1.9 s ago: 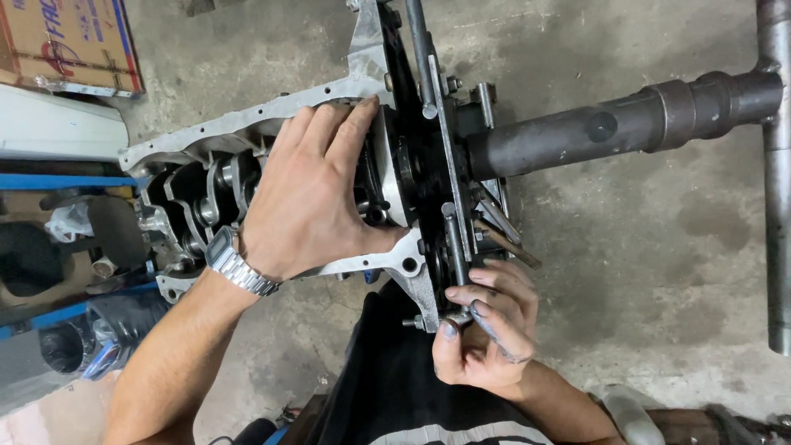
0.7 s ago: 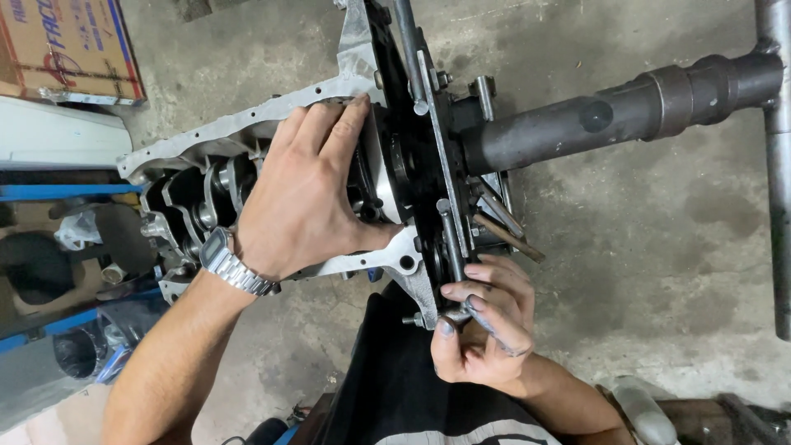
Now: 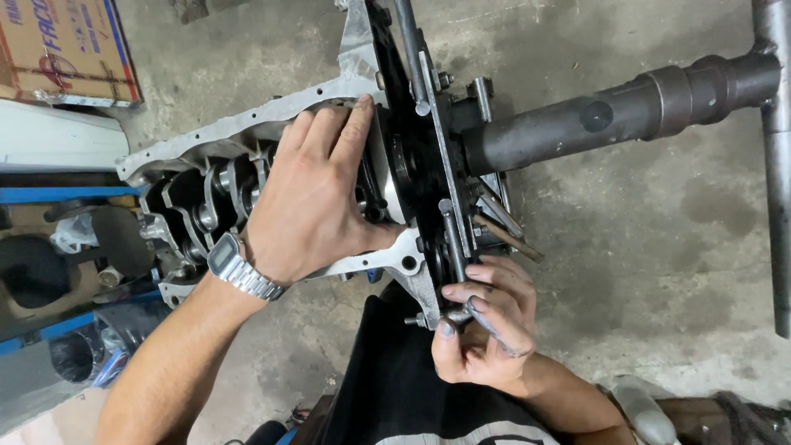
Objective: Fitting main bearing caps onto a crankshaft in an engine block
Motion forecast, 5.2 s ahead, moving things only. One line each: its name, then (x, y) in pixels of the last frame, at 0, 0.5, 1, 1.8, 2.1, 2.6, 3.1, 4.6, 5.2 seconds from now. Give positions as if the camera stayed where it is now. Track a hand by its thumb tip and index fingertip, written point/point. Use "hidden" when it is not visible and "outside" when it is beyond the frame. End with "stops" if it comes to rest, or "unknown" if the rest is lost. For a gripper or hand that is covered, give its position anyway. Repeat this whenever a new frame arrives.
left hand: (409, 237)/(358, 97) (411, 230)/(369, 97) (373, 244)/(306, 138) (370, 403)/(405, 387) outside outside outside outside outside
right hand: (447, 322)/(477, 305) (447, 322)/(476, 304) (453, 314)/(483, 300) outside outside outside outside outside outside

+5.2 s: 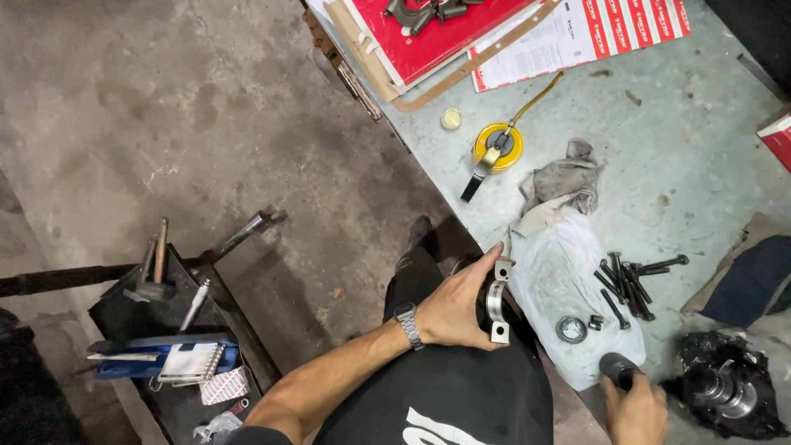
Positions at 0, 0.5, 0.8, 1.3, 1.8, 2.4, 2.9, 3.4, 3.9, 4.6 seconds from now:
steel main bearing cap: (497, 300) (517, 307) (518, 318) (503, 326) (487, 315) (488, 328) (486, 319) (526, 322) (496, 306) (522, 313)
left hand: (502, 346)/(498, 243) (515, 368)/(530, 238) (507, 377)/(541, 240) (490, 390)/(536, 264) (466, 384)/(503, 240) (478, 377)/(512, 259) (466, 370)/(502, 241) (496, 361)/(552, 260) (476, 345)/(529, 266) (498, 367)/(558, 240)
right hand: (603, 378)/(635, 374) (548, 371)/(580, 330) (496, 348)/(520, 316) (507, 412)/(490, 354) (500, 337)/(528, 306) (489, 364)/(478, 329) (506, 339)/(502, 312) (606, 376)/(624, 377) (602, 377)/(649, 381) (561, 296)/(522, 289)

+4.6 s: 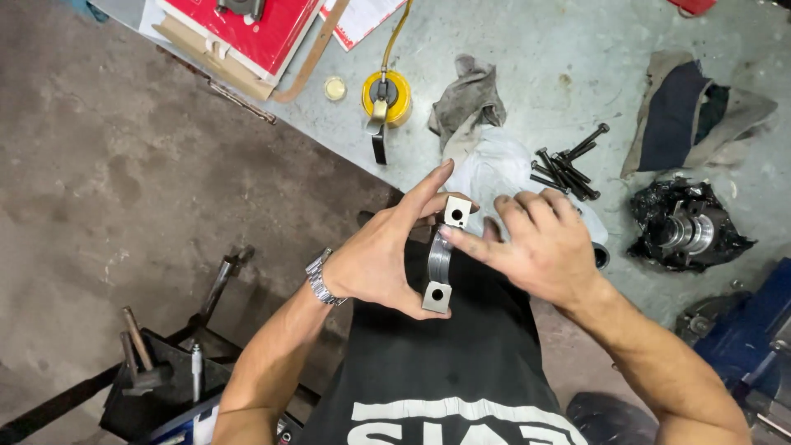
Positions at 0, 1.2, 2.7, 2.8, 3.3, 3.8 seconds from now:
steel main bearing cap: (442, 255) outside outside outside outside outside
left hand: (447, 317)/(445, 166) outside/(207, 415) outside outside outside outside
right hand: (488, 217)/(442, 229) outside/(299, 444) outside outside outside outside

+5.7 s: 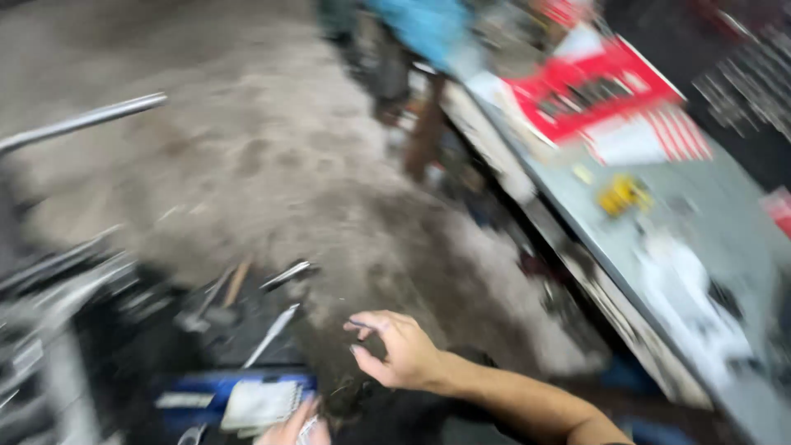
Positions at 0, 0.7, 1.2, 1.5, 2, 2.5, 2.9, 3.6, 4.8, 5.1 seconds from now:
steel main bearing cap with flanged shell: hidden (782, 334) (782, 334) (782, 334) outside (632, 350) outside outside outside outside
left hand: (316, 421)/(314, 397) (689, 315)/(692, 301) (702, 263)/(707, 258) outside (786, 354)/outside (644, 379)/(619, 315) outside outside outside outside/(222, 433)
right hand: (354, 347)/(354, 317) (744, 351)/(763, 345) (712, 321)/(719, 330) (718, 329)/(740, 322) (767, 411)/(790, 415) (700, 341)/(694, 335) (557, 303)/(553, 294) outside outside outside

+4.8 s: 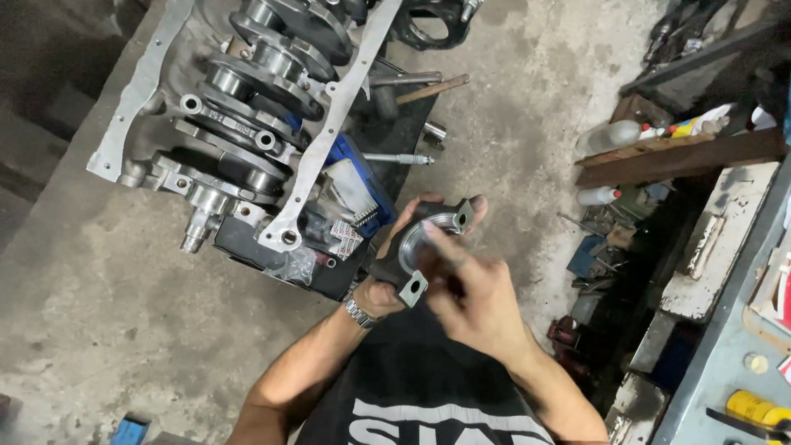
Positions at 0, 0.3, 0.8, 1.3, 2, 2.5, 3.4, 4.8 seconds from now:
steel main bearing cap with flanged shell: (418, 245) (422, 247) (549, 272) (533, 315) (683, 427) (694, 387) (713, 397) (696, 403)
left hand: (396, 300)/(448, 188) (404, 303)/(444, 202) (505, 309)/(553, 238) (540, 307)/(551, 303) outside/(672, 399) (631, 364)/(692, 426) outside/(711, 350) outside/(699, 348)
right hand: (440, 288)/(431, 232) (466, 263)/(448, 229) (594, 312)/(647, 293) outside outside outside (638, 431)/(680, 399) (701, 406)/(713, 390)

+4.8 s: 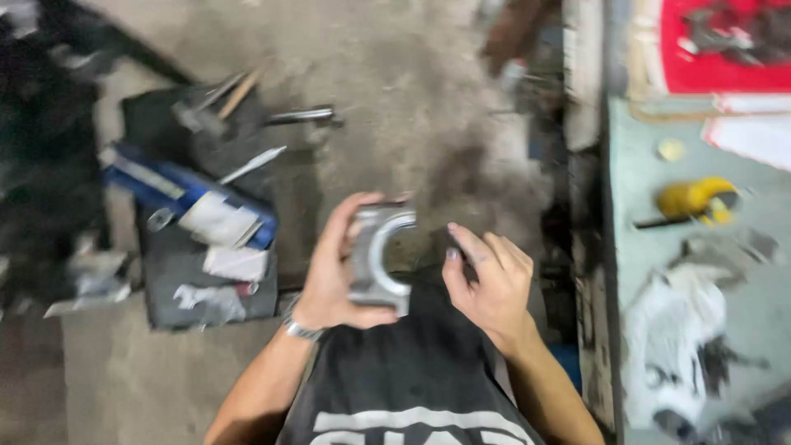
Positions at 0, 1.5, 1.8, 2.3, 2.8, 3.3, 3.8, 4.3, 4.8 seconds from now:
steel main bearing cap with flanged shell: (374, 257) (513, 321) (482, 319) (461, 321) (332, 238) (465, 301) (474, 304) (485, 316) (486, 335)
left hand: (406, 333)/(381, 197) (518, 380)/(531, 275) (491, 376)/(492, 270) (473, 379)/(472, 269) (337, 215)/(341, 203) (456, 360)/(483, 258) (468, 364)/(488, 260) (489, 370)/(498, 267) (490, 392)/(503, 283)
right hand: (456, 247)/(451, 225) (594, 402)/(590, 332) (509, 409)/(493, 324) (484, 402)/(473, 313) (696, 444)/outside (654, 408)/(661, 419) (669, 421)/(681, 427) (673, 412)/(699, 422) (507, 345)/(504, 321)

